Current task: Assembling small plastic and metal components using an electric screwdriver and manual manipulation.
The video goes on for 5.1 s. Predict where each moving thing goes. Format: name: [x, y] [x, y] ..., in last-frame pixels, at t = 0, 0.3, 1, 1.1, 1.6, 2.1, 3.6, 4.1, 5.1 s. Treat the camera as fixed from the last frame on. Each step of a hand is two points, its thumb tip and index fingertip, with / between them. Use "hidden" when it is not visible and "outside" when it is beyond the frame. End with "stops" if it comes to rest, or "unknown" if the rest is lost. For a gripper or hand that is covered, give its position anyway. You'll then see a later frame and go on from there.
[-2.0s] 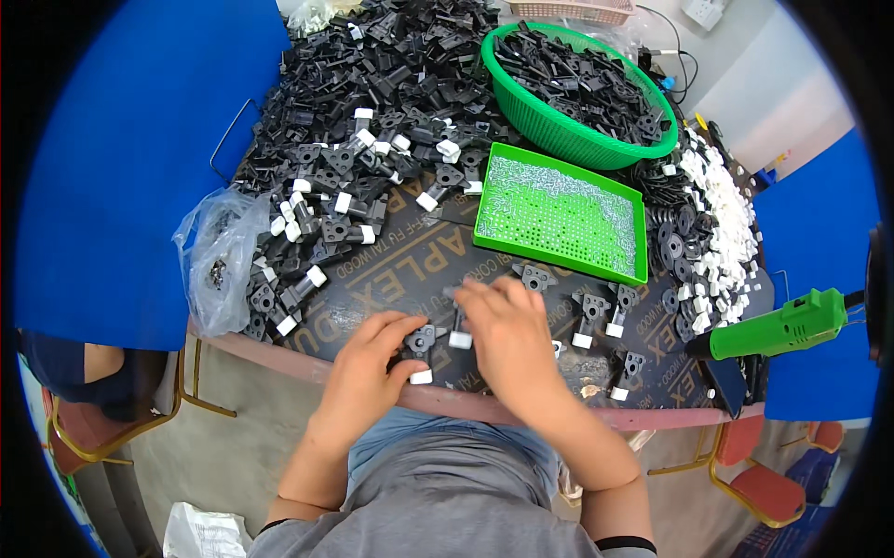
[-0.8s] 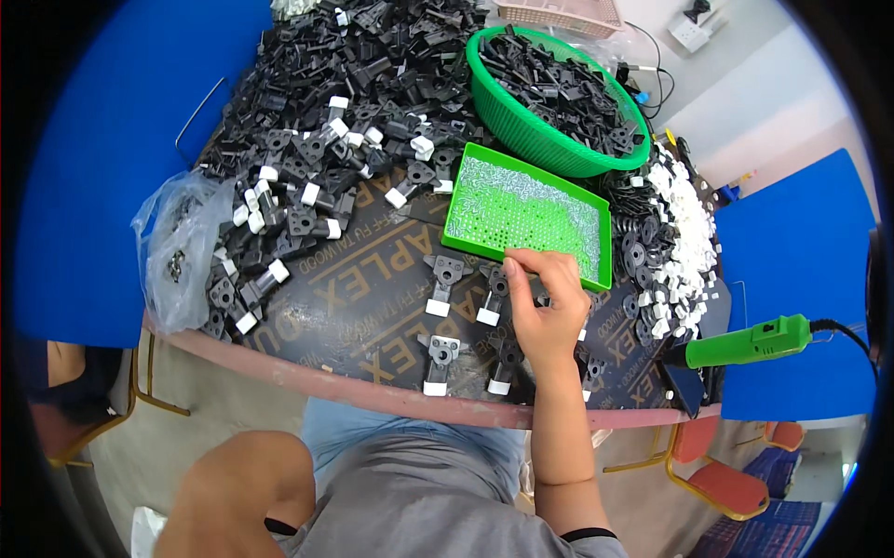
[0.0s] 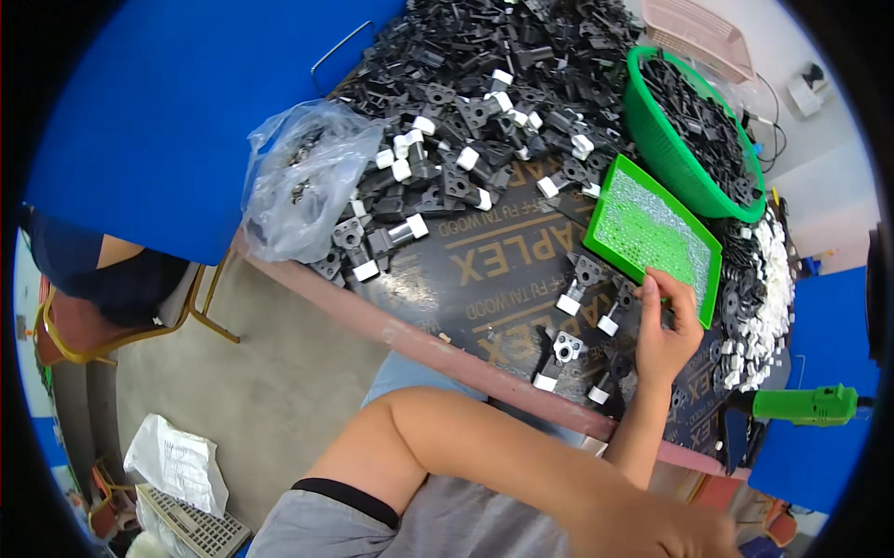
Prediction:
black plastic latch with white tip: [467, 190] [467, 190] [467, 190] [467, 190] [467, 190] [444, 202] [512, 251] [520, 267] [516, 265]
black plastic latch with white tip: [400, 233] [400, 233] [400, 233] [400, 233] [400, 233] [400, 233] [458, 323] [516, 336] [508, 329]
right hand: [650, 281]/[651, 272] [651, 280]/[653, 273] [647, 281]/[650, 273] [627, 282]/[632, 272] [489, 225]/[473, 187] [473, 211]/[456, 179] [532, 264]/[521, 240] [515, 258]/[506, 245] [592, 327]/[602, 289]

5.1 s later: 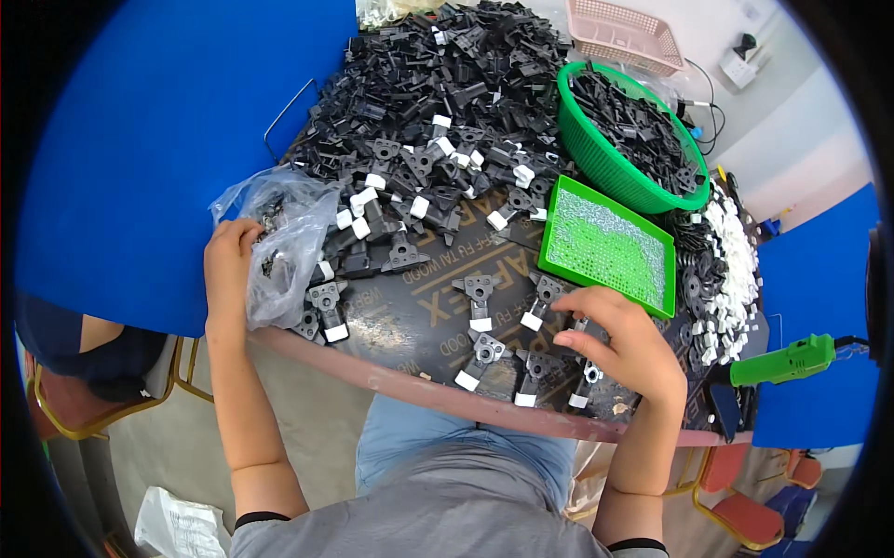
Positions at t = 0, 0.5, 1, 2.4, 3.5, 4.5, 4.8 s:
small metal ring: hidden hidden [447, 362] [481, 292] stops
left hand: [256, 240]/[255, 226] [266, 236]/[265, 224] [436, 361]/[437, 355] [440, 335]/[445, 319] [506, 375]/[513, 358] [494, 352]/[510, 343] [514, 359]/[539, 350]
right hand: [559, 343]/[562, 307] [568, 360]/[569, 330] [492, 374]/[488, 343] [488, 293]/[485, 282] [529, 380]/[527, 365] [557, 350]/[562, 335] [545, 358]/[546, 345]

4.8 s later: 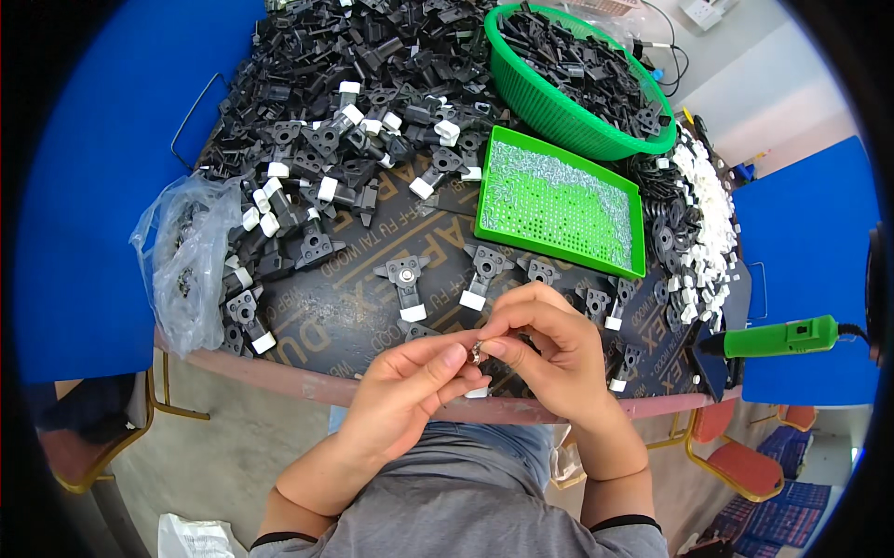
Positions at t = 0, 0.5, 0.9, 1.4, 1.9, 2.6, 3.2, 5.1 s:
small metal ring: [476, 350] [482, 356] [485, 314] [487, 267] stops
left hand: [447, 352]/[478, 337] [463, 361]/[483, 356] [470, 363]/[484, 364] [494, 387]/[507, 388] [518, 407]/[536, 399] [538, 390]/[554, 356] [553, 416]/[569, 387] [176, 255]/[177, 238]
right hand: [484, 347]/[483, 332] [488, 360]/[486, 346] [504, 305]/[504, 296] [519, 352]/[515, 333] [543, 284]/[544, 277] [540, 409]/[544, 388] [593, 304]/[595, 297] [630, 327]/[630, 312]

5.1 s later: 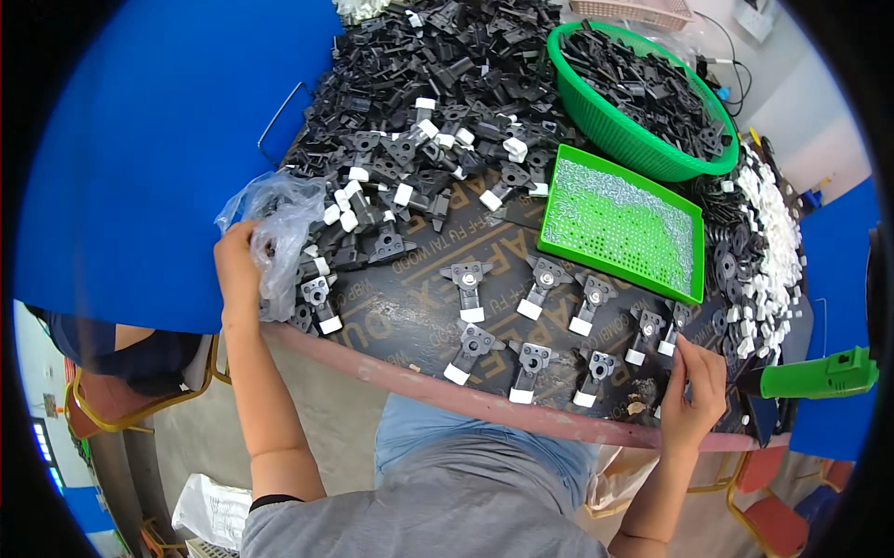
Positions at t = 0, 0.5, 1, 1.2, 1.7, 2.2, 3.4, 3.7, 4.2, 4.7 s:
small metal ring: hidden [462, 375] [500, 394] [496, 394] [486, 392] [477, 344] stops
small metal ring: hidden hidden hidden hidden hidden [462, 404] [532, 367] stops
bunch of small metal rings: hidden hidden hidden hidden hidden hidden hidden [513, 412] [551, 438] [565, 425]
left hand: [256, 238]/[259, 224] [444, 369]/[455, 363] [488, 397]/[505, 387] [484, 395]/[504, 385] [473, 391]/[496, 386] [453, 404]/[475, 390] [501, 427]/[510, 417] [498, 412]/[505, 398] [541, 443]/[533, 422] [559, 429]/[554, 403]
right hand: [683, 354]/[683, 338] [541, 402]/[541, 372] [499, 407]/[493, 382] [496, 407]/[492, 381] [485, 404]/[479, 376] [488, 368]/[483, 342] [544, 370]/[550, 362] [546, 393]/[563, 373] [550, 455]/[556, 433] [600, 396]/[606, 391]

